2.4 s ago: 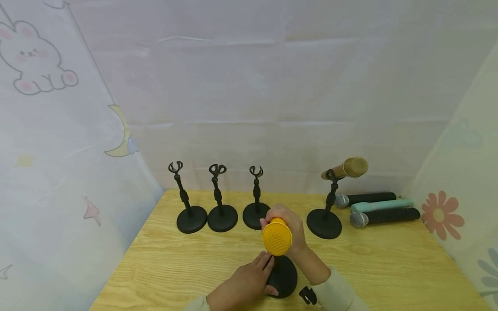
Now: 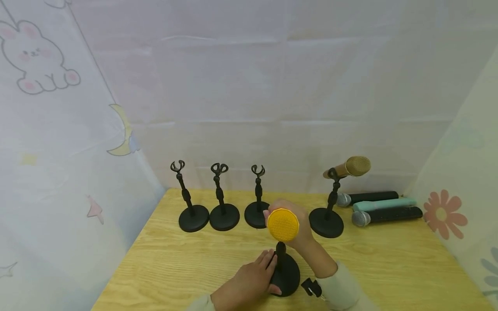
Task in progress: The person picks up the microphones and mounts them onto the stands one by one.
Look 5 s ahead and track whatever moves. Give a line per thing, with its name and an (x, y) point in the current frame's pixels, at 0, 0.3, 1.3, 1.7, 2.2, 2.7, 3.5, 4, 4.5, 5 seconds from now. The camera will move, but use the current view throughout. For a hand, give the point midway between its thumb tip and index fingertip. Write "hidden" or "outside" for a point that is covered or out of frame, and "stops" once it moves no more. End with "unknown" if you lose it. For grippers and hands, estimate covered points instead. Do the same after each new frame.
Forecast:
right hand: (272, 215) (273, 215) (273, 216) (272, 218) (272, 216) (284, 217) (293, 244) (292, 259) (291, 267) (289, 273)

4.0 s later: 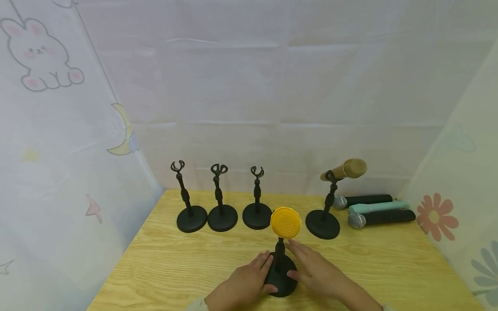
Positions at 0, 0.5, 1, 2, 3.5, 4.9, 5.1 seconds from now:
yellow microphone: (286, 222) (286, 222) (284, 222) (286, 219) (293, 201) (296, 184) (296, 182)
black microphone stand: (281, 264) (280, 264) (280, 264) (280, 261) (284, 244) (287, 228) (288, 226)
right hand: (291, 259) (289, 267) (287, 273) (288, 272) (293, 258) (295, 244) (296, 241)

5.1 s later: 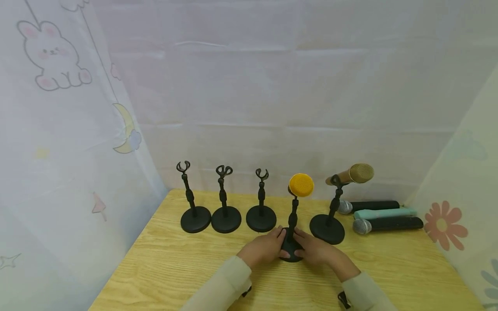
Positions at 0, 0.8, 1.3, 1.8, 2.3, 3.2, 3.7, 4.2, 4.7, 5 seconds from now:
yellow microphone: (301, 185) (303, 177) (304, 174) (305, 171) stops
black microphone stand: (292, 230) (293, 221) (295, 218) stops
left hand: (293, 245) (295, 237) (296, 234) (298, 231) unknown
right hand: (299, 245) (300, 237) (301, 234) (302, 230) (303, 230) (305, 232) (317, 238) (339, 241) (363, 237) (376, 233)

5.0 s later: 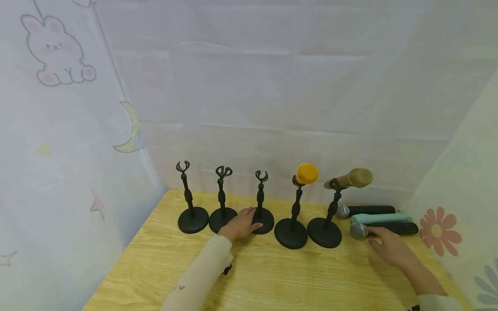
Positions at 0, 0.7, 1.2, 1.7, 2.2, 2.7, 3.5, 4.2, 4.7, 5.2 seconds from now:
black microphone with silver head: (384, 228) (384, 228) (379, 229) (378, 229) (378, 233) (377, 237) (376, 229) (370, 228) (360, 227) (353, 228)
black microphone stand: (260, 204) (260, 204) (260, 204) (260, 204) (261, 205) (261, 207) (260, 212) (258, 217) (258, 222) (259, 228)
right hand: (372, 237) (386, 235) (387, 232) (387, 231) (388, 232) (387, 236) (384, 233) (374, 232) (366, 232) (358, 232)

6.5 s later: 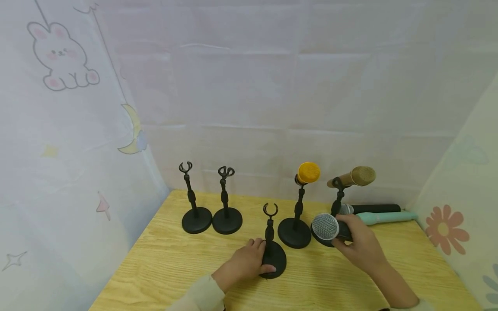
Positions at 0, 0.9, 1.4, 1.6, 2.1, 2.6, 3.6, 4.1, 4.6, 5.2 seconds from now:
black microphone with silver head: (335, 229) (331, 218) (321, 220) (320, 219) (315, 221) (301, 227) (293, 217) (297, 225) (292, 229) (289, 233)
black microphone stand: (270, 243) (275, 251) (279, 257) (281, 259) (284, 264) (285, 265) stops
left hand: (276, 257) (282, 265) (286, 270) (288, 272) (291, 277) stops
right hand: (340, 230) (329, 217) (322, 221) (322, 220) (313, 217) (299, 215) (287, 215) (286, 212) (288, 214) (291, 216)

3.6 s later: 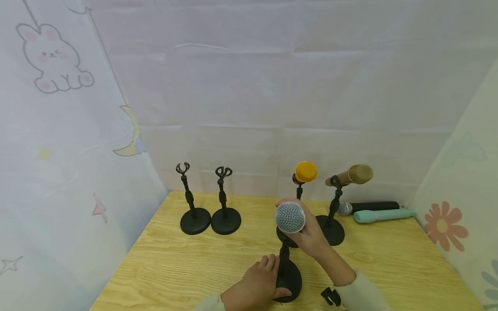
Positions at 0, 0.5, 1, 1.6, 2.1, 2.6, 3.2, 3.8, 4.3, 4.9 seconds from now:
black microphone with silver head: (290, 218) (294, 226) (290, 229) (287, 234) (286, 231) (288, 227) (289, 229) (289, 232) stops
right hand: (285, 215) (284, 212) (286, 214) (288, 216) (288, 220) (287, 221) (283, 216) (280, 222) stops

